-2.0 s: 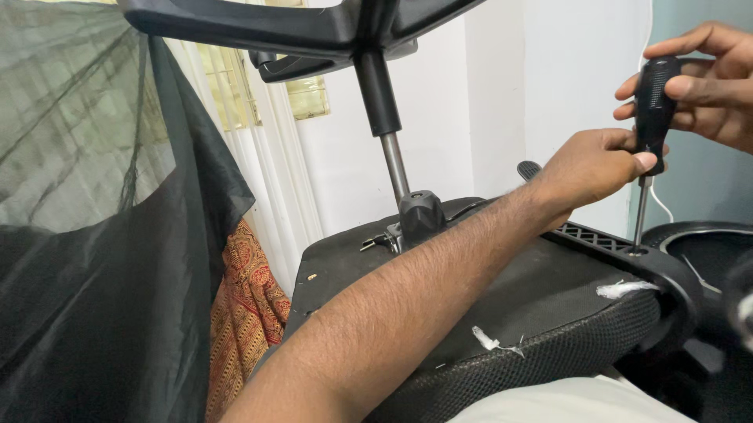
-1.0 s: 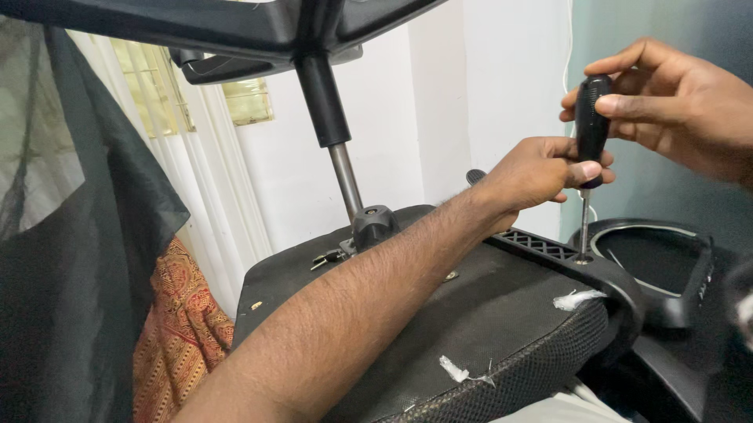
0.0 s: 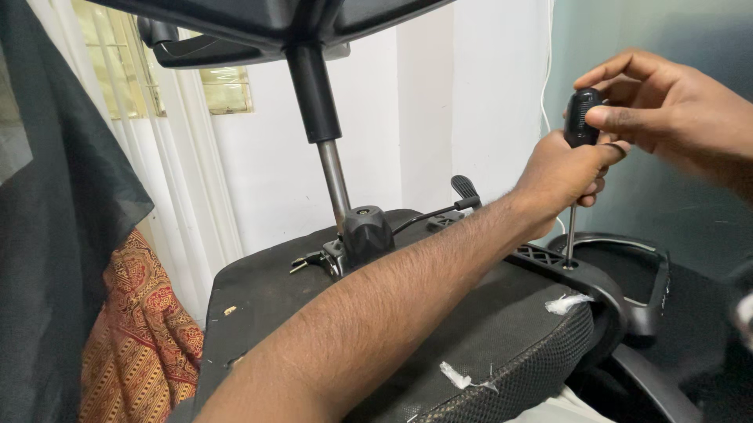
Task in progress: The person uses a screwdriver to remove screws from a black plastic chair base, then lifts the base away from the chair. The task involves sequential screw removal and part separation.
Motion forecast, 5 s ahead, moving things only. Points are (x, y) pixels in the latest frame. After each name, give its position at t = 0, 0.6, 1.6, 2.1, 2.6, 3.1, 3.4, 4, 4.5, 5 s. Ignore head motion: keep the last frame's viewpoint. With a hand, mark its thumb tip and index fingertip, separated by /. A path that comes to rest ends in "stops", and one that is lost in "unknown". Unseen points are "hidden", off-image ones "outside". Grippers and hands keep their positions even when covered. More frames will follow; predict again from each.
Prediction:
black-handled screwdriver: (579, 143) (590, 157) (572, 147) (578, 161) (585, 143) (587, 156) (590, 159) (589, 145) (588, 156) (587, 157)
left hand: (623, 149)/(610, 163) (630, 159)/(581, 156) (613, 156)/(557, 153) (616, 162)/(602, 169) (631, 167)/(578, 159) (639, 176)/(618, 156) (630, 183)/(616, 187) (632, 167)/(586, 164) (643, 165)/(618, 183) (634, 173)/(620, 181)
right hand: (588, 119)/(579, 92) (613, 127)/(598, 90) (582, 120)/(576, 87) (576, 129)/(575, 99) (579, 110)/(593, 81) (604, 110)/(589, 89) (596, 111)/(600, 87) (596, 105)/(596, 79) (599, 120)/(592, 91) (589, 120)/(593, 85)

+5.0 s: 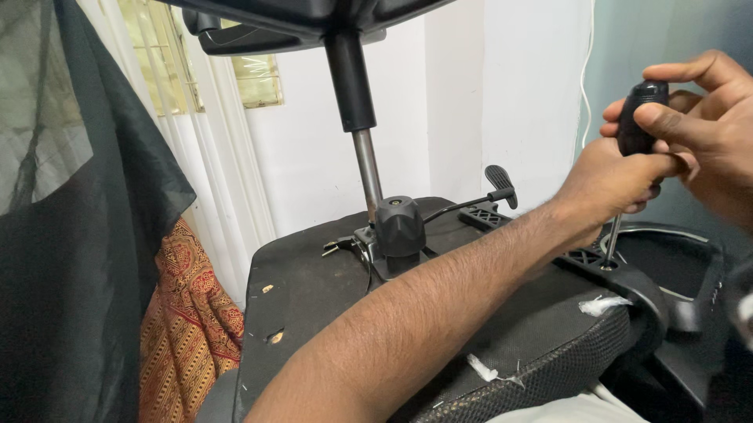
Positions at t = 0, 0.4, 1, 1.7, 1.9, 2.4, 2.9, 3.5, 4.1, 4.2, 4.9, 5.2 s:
black-handled screwdriver: (633, 148) (628, 142) (631, 146) (515, 196) (490, 194) (430, 236) (518, 214) (519, 183) (475, 120) (473, 127) (482, 150) (481, 155)
metal screw: (608, 267) (611, 269) (602, 259) (590, 269) stops
left hand: (685, 166)/(669, 174) (659, 160)/(648, 167) (654, 156)/(648, 162) (413, 195)/(394, 200) (407, 208)/(395, 216) (404, 218)/(400, 228) (441, 205)/(431, 210) (470, 141)/(476, 144) (475, 194)/(470, 197) (474, 199)/(469, 201) (473, 205)/(468, 207) (474, 207)/(467, 209)
right hand: (638, 108)/(644, 70) (629, 107)/(649, 71) (650, 94)/(662, 69) (490, 220)/(507, 205) (474, 224)/(483, 208) (422, 256)/(445, 247) (461, 214)/(465, 212) (479, 146)/(494, 155) (481, 87)/(475, 91) (476, 93)/(470, 93) (481, 122)/(481, 100) (482, 127)/(481, 105)

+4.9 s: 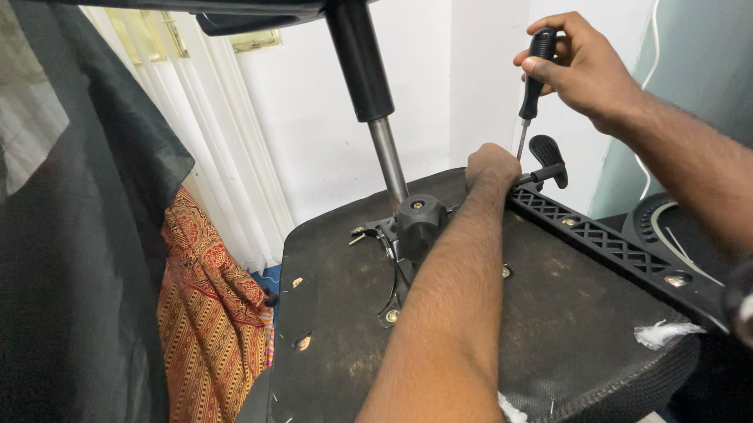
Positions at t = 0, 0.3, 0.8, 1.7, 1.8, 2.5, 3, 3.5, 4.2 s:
black-handled screwdriver: (531, 102) (528, 108) (527, 113) (515, 116) (514, 114) (519, 114) (518, 109) stops
left hand: (509, 166)/(502, 167) (509, 168)/(500, 168) (509, 164)/(502, 165) (535, 99)/(514, 99) (528, 102)/(511, 103) (526, 112)/(506, 89) (520, 112)/(501, 85) (515, 116)/(501, 86) (511, 117)/(497, 89)
right hand: (534, 64)/(536, 32) (533, 71)/(535, 39) (530, 76)/(535, 41) (515, 76)/(527, 44) (519, 76)/(524, 45) (512, 76)/(528, 46) (525, 73)/(517, 45) stops

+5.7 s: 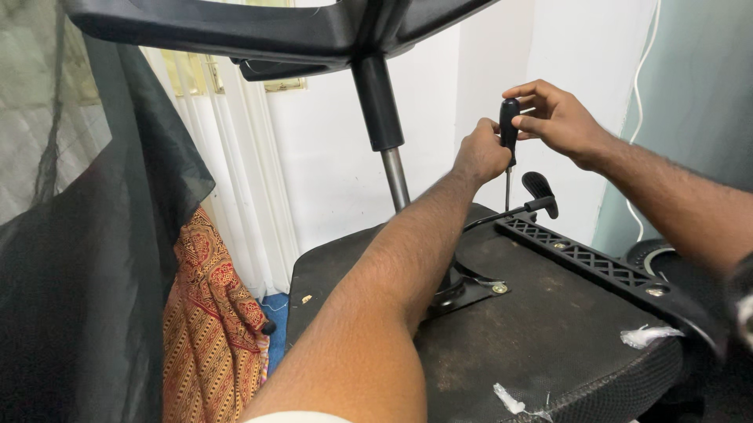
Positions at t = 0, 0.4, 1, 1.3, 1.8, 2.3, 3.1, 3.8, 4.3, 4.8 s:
left hand: (506, 152)/(495, 131) (516, 150)/(494, 129) (515, 150)/(494, 129) (517, 148)/(497, 129) (521, 146)/(496, 129) (514, 146)/(497, 129) (521, 138)/(500, 135) (523, 139)/(506, 140) (524, 139)/(506, 132) (523, 140)/(514, 136)
right hand: (519, 120)/(509, 97) (512, 121)/(522, 98) (517, 119)/(519, 99) (510, 122)/(524, 102) (511, 123)/(521, 103) (513, 120)/(511, 100) (508, 119)/(515, 96) (504, 122)/(516, 97) (512, 117)/(525, 92) (518, 112)/(524, 93)

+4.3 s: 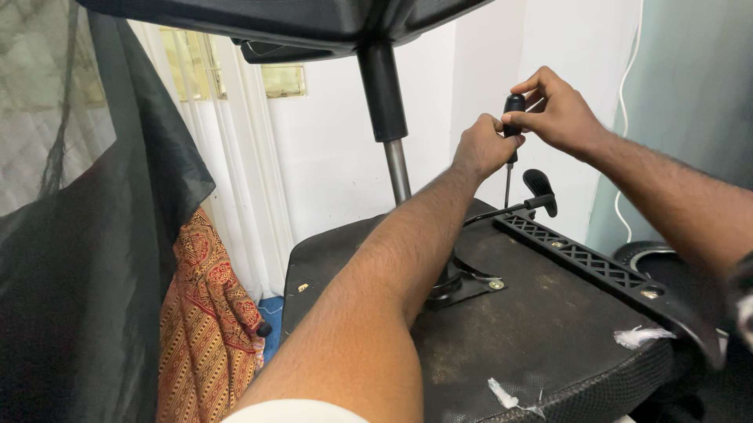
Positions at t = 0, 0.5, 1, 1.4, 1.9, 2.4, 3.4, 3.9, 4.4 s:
black-handled screwdriver: (511, 152) (511, 153) (512, 147) (518, 149) (521, 146) (519, 141) stops
left hand: (520, 140)/(502, 134) (518, 141)/(510, 138) (516, 143)/(510, 138) (530, 142)/(514, 139) (529, 141)/(513, 134) (524, 136)/(517, 124) (531, 136)/(523, 130) stops
right hand: (508, 118)/(520, 95) (514, 114)/(519, 95) (517, 111)/(520, 92) (516, 112)/(532, 93) (519, 111)/(532, 92) (523, 111)/(531, 85) (518, 108)/(534, 82) (528, 106)/(541, 81) (534, 106)/(538, 80)

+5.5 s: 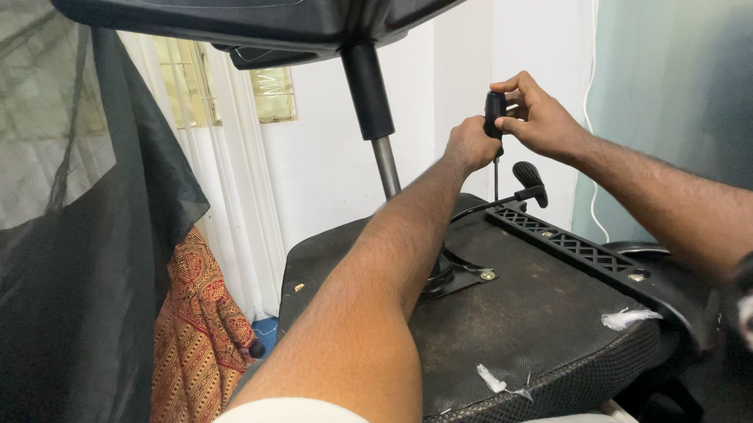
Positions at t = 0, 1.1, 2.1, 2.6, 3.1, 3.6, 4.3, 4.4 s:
left hand: (499, 145)/(493, 139) (497, 194)/(494, 196) (524, 142)/(505, 143) (504, 139)/(494, 130) (506, 143)/(486, 123) stops
right hand: (500, 120)/(497, 91) (513, 116)/(518, 85) (506, 121)/(521, 88) (505, 110)/(505, 89) (495, 115)/(499, 93) (497, 113)/(517, 92) (505, 114)/(497, 91) (503, 116)/(501, 92)

